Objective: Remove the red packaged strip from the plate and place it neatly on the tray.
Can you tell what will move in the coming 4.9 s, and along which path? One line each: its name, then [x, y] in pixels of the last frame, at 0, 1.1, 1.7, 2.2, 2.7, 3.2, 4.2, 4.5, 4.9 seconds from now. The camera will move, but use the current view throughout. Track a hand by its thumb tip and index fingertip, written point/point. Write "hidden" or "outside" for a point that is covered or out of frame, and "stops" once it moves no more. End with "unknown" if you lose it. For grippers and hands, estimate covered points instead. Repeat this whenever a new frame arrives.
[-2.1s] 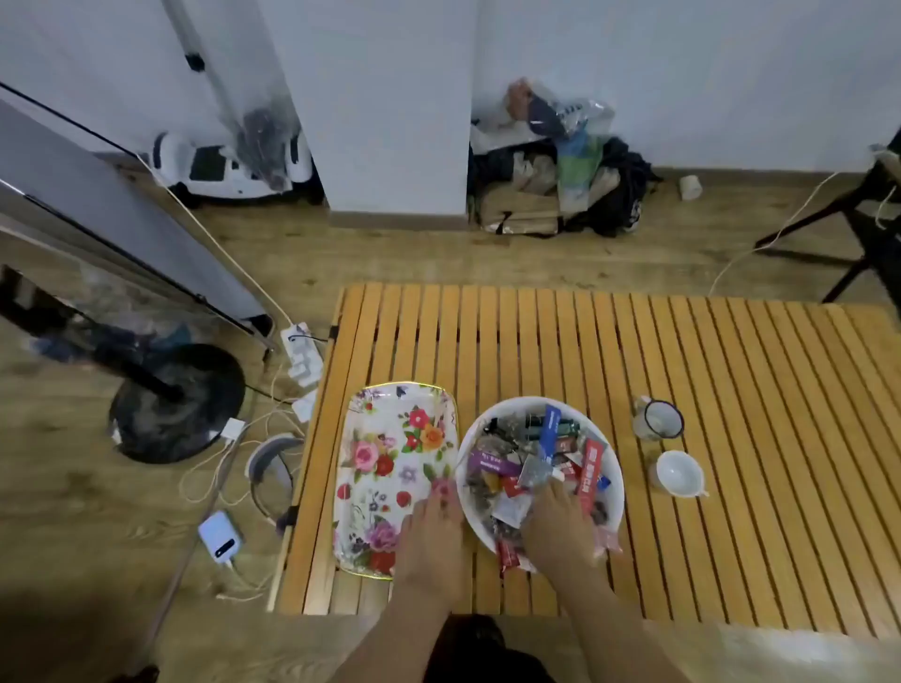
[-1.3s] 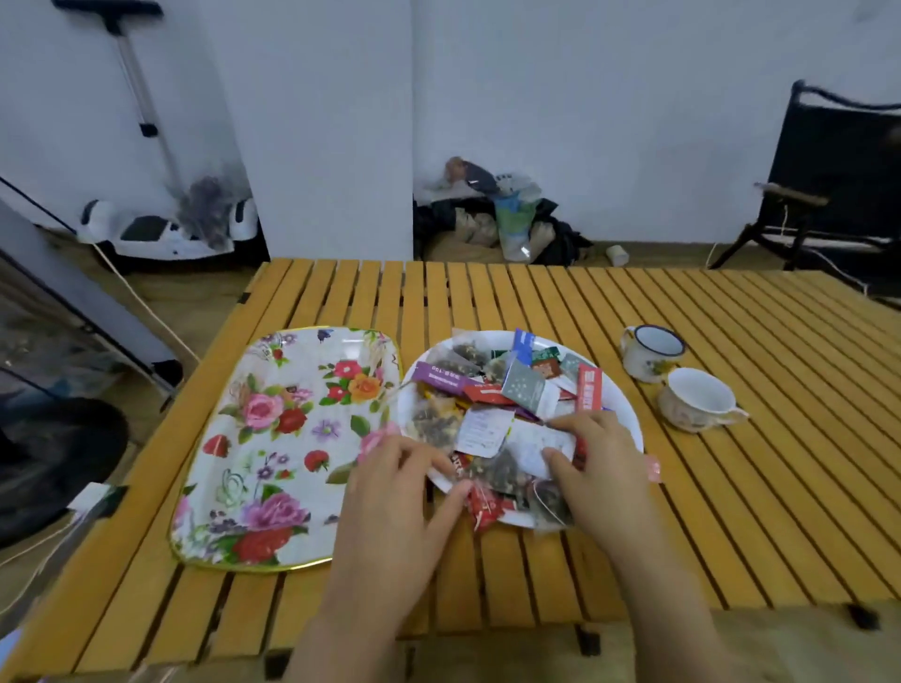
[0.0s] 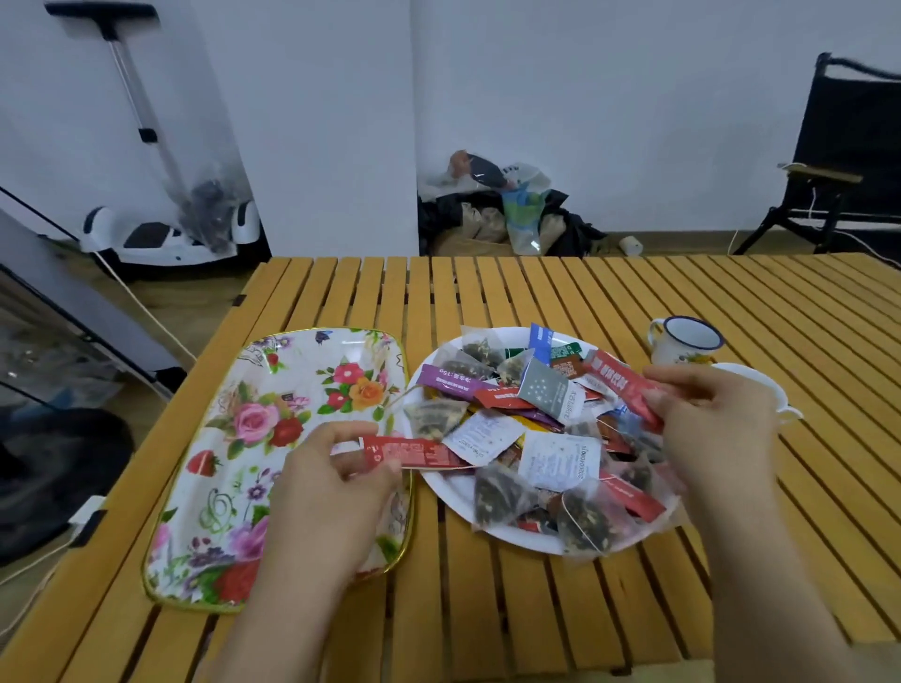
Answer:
dark red drink stick packet: [415, 453] [399, 424] [425, 421] [441, 427] [378, 383] [378, 379] [458, 408] [439, 409] [371, 421]
coral red drink stick packet: [629, 386] [470, 396] [450, 431] [455, 447] [400, 393] [402, 388] [481, 459] [459, 447] [388, 449]
coral red drink stick packet: [631, 496] [631, 496] [631, 496] [631, 496] [631, 496] [611, 477] [542, 394] [496, 403] [383, 400]
left hand: [402, 461]/[386, 426] [321, 415]/[353, 412] [423, 421]/[406, 393] [424, 463]/[419, 431] [367, 418]/[367, 405] [367, 415]/[364, 403] [414, 438]/[422, 417] [402, 435]/[409, 423] [331, 415]/[341, 399]
right hand: [654, 387]/[640, 367] [526, 401]/[514, 361] [510, 408]/[497, 393] [509, 418]/[506, 383] [586, 445]/[594, 437] [602, 474]/[596, 437] [573, 358]/[554, 379] [543, 367]/[524, 369] [433, 381]/[424, 391]

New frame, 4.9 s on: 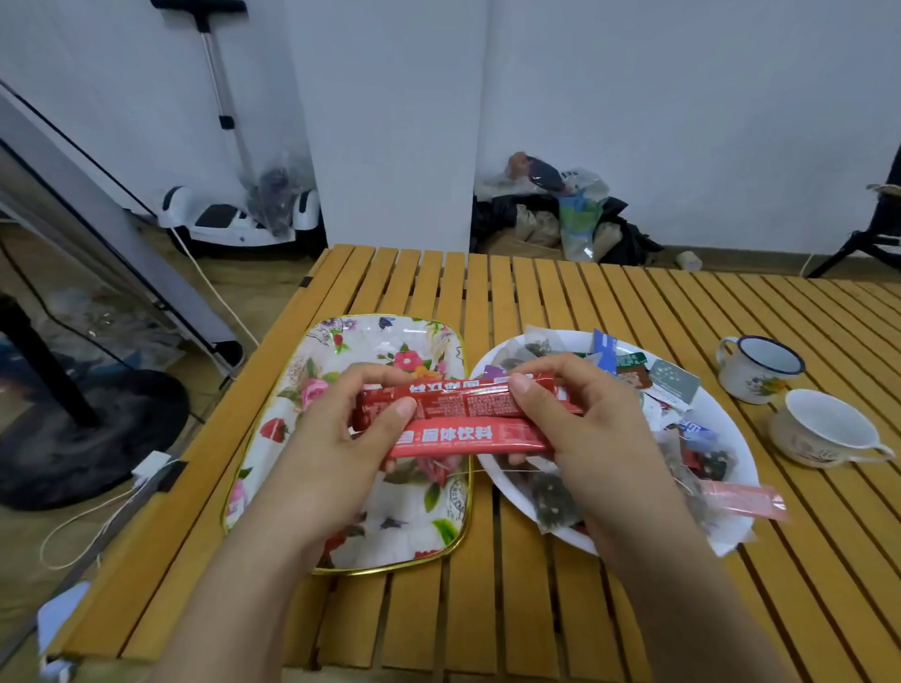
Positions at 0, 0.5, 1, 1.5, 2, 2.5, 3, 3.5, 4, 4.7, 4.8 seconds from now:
dark red drink stick packet: [453, 404] [343, 444] [340, 475] [354, 491] [362, 485] [355, 473] stops
coral red drink stick packet: [458, 435] [356, 474] [351, 502] [361, 509] [367, 506] [353, 508] [353, 508] [353, 508] hidden hidden hidden
coral red drink stick packet: [458, 387] [359, 448] [357, 458] [366, 475] [376, 471] [360, 466] [360, 466] [360, 466] [362, 444] [379, 451] [399, 450]
dark red drink stick packet: [566, 402] [566, 402] [566, 402] [566, 402] [566, 402] [599, 356] [379, 394] [329, 489] [333, 481] [385, 495] [385, 495]
left hand: [410, 395]/[419, 381] [309, 442]/[295, 422] [316, 491]/[302, 434] [335, 490]/[332, 445] [352, 457]/[346, 425] [465, 411]/[473, 396] [317, 381]/[338, 399] [308, 473]/[300, 449] [330, 453]/[324, 403] [350, 435]/[361, 427] [393, 431]/[410, 424]
right hand: [515, 372]/[505, 381] [407, 431]/[393, 413] [370, 486]/[370, 441] [375, 499]/[368, 455] [429, 430]/[421, 395] [616, 325]/[606, 316] [455, 396]/[451, 379] [398, 478]/[396, 472] [373, 481]/[380, 428] [418, 446]/[419, 416] [497, 408]/[491, 393]

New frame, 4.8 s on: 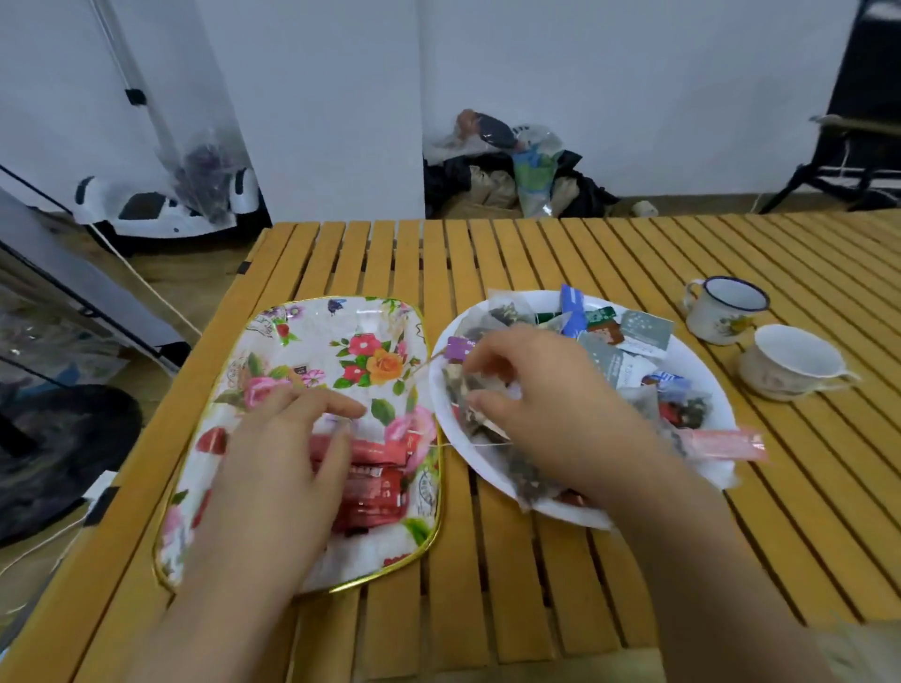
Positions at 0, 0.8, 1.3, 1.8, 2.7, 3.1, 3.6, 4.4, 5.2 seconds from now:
red rose drink stick packet: hidden [660, 393] [682, 358] [628, 327] [552, 354] [556, 356] [564, 336] [532, 356] [510, 345]
pale pink stick packet: [715, 445] [715, 445] [715, 445] [715, 445] [705, 433] [700, 423] [784, 305] [547, 376] [532, 375]
coral red drink stick packet: [663, 480] [663, 480] [663, 480] [663, 480] [663, 480] [663, 480] [663, 480] [663, 480] [652, 428]
left hand: [349, 423]/[368, 413] [553, 410]/[555, 410] [536, 403]/[552, 402] [502, 350]/[499, 331] [487, 345]/[514, 368] [492, 356]/[502, 351] [497, 352]/[508, 352] [463, 349]/[462, 339] [445, 350]/[442, 345]
right hand: [462, 384]/[454, 367] [661, 400]/[654, 377] [719, 328]/[722, 287] [718, 285]/[747, 254] [723, 437]/[728, 422] [723, 413]/[729, 399] [839, 288]/[833, 265] [661, 393]/[659, 405] [657, 433]/[648, 414]

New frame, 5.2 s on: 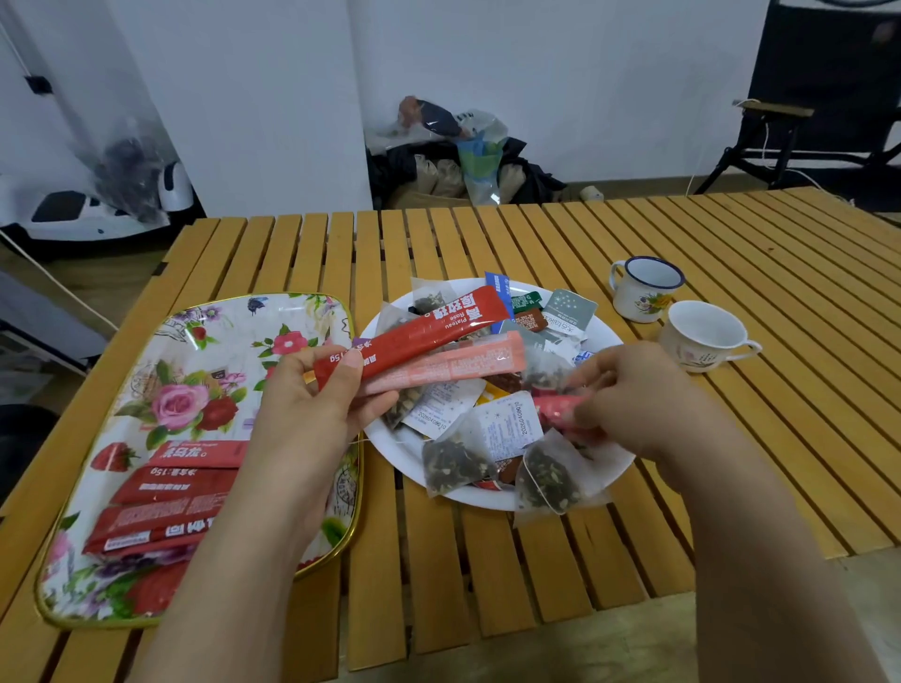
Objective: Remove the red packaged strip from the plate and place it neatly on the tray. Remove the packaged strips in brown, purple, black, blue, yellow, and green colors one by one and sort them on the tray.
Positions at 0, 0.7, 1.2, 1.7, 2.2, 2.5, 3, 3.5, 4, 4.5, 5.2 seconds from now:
red rose drink stick packet: [412, 337] [432, 313] [374, 328] [84, 452] [138, 491] [160, 484] [174, 500] [152, 495] stops
pale pink stick packet: [441, 365] [470, 334] [410, 345] [208, 459] [201, 448] [212, 453] [229, 471] [228, 473] [191, 468] stops
coral red drink stick packet: [560, 410] [584, 279] [470, 312] [254, 422] [196, 434] [209, 442] [226, 454] [227, 451] [204, 429] stops
purple stick packet: [461, 361] [461, 361] [461, 361] [461, 361] [461, 361] [461, 361] [461, 361] [461, 361] [450, 358] [459, 377] [433, 355]
left hand: [352, 345]/[352, 340] [377, 339]/[383, 333] [321, 349]/[340, 345] [70, 466]/[105, 441] [146, 479]/[125, 410] [161, 471]/[155, 422] [175, 433]/[198, 407] [169, 431]/[187, 420] [355, 369]/[365, 321] [377, 363]/[396, 328] [407, 376]/[393, 345]
right hand: [569, 414]/[560, 396] [616, 282]/[627, 255] [484, 324]/[474, 294] [283, 368]/[260, 382] [268, 435]/[260, 399] [260, 446]/[261, 427] [205, 530]/[243, 447] [235, 472]/[253, 394] [533, 389]/[495, 382] [522, 397]/[510, 388] [524, 353]/[526, 353]

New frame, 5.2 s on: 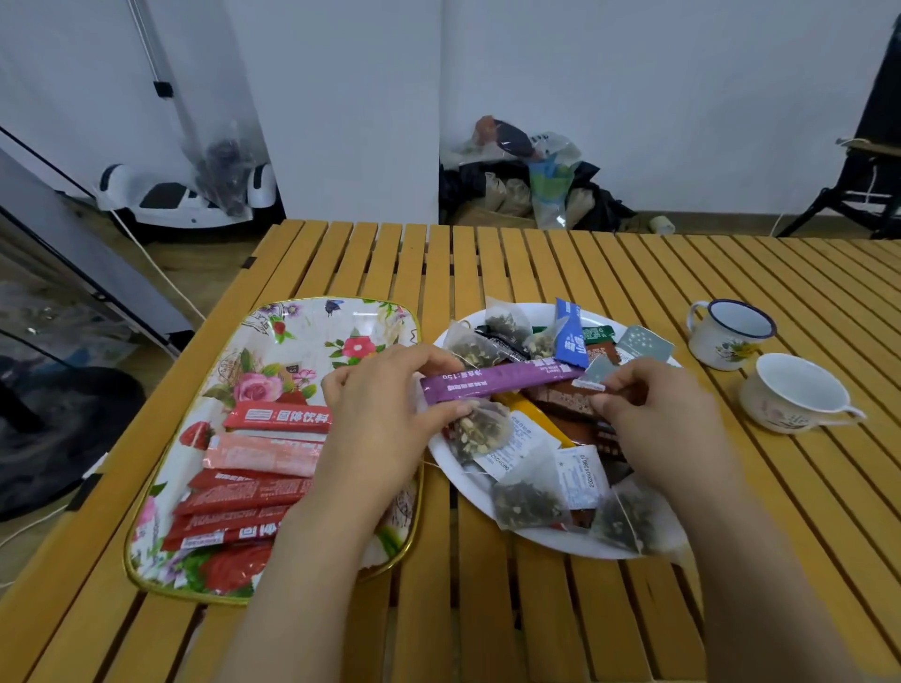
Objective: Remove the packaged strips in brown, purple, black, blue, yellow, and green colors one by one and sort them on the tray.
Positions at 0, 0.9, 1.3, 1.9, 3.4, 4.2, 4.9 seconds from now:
brown stick packet: [566, 400] [582, 419] [574, 382] [544, 349] [457, 363] [470, 367] [493, 377]
brown stick packet: [577, 427] [577, 427] [589, 412] [586, 375] [463, 369] [474, 360] [498, 360]
brown stick packet: hidden hidden hidden hidden hidden [584, 396] [658, 333]
purple stick packet: [500, 377] [498, 386] [502, 367] [544, 407] stops
left hand: [479, 397]/[468, 364] [460, 389]/[468, 365] [468, 394]/[466, 367] [501, 349]/[498, 329] [432, 368]/[433, 356] [445, 375]/[451, 357] [461, 381]/[474, 361]
right hand: [597, 388]/[600, 388] [594, 425]/[596, 415] [631, 366]/[625, 351] [642, 335]/[642, 323] [592, 366]/[593, 339] [583, 405]/[594, 403] [697, 294]/[688, 301]

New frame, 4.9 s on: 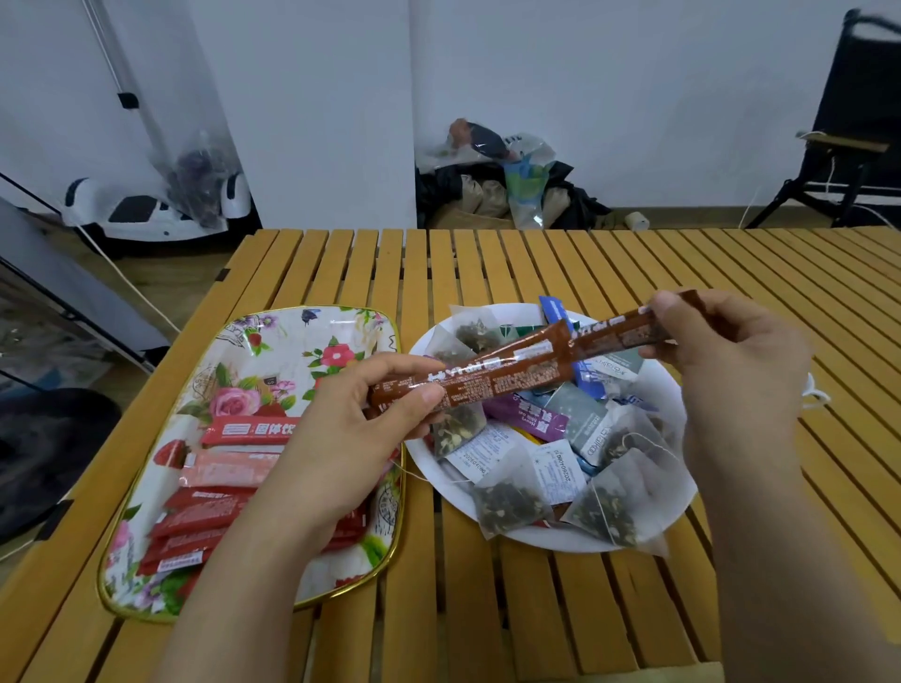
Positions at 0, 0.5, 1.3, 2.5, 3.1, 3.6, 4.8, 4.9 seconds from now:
brown stick packet: [472, 379] [467, 392] [288, 407] [318, 412] [267, 406] stops
brown stick packet: [476, 362] [467, 373] [287, 391] [325, 399] [273, 390] stops
brown stick packet: [626, 328] [495, 356] [278, 385] hidden hidden hidden hidden hidden
purple stick packet: [521, 414] [521, 414] [521, 414] [521, 414] [470, 381] [633, 309] [597, 320] [585, 317]
black stick packet: hidden hidden hidden hidden hidden hidden [441, 314] [398, 370]
left hand: [436, 385]/[449, 364] [425, 385]/[416, 343] [258, 409]/[255, 376] [299, 385]/[314, 377] [374, 382]/[407, 364] [534, 386]/[553, 375] [439, 335]/[443, 318] [408, 364]/[411, 339]
right hand: [662, 289]/[653, 296] [570, 313]/[542, 325] [333, 393]/[315, 362] [447, 356]/[429, 353] [505, 411]/[506, 400] [630, 324]/[644, 312] [585, 363]/[586, 357] [577, 362]/[578, 358]

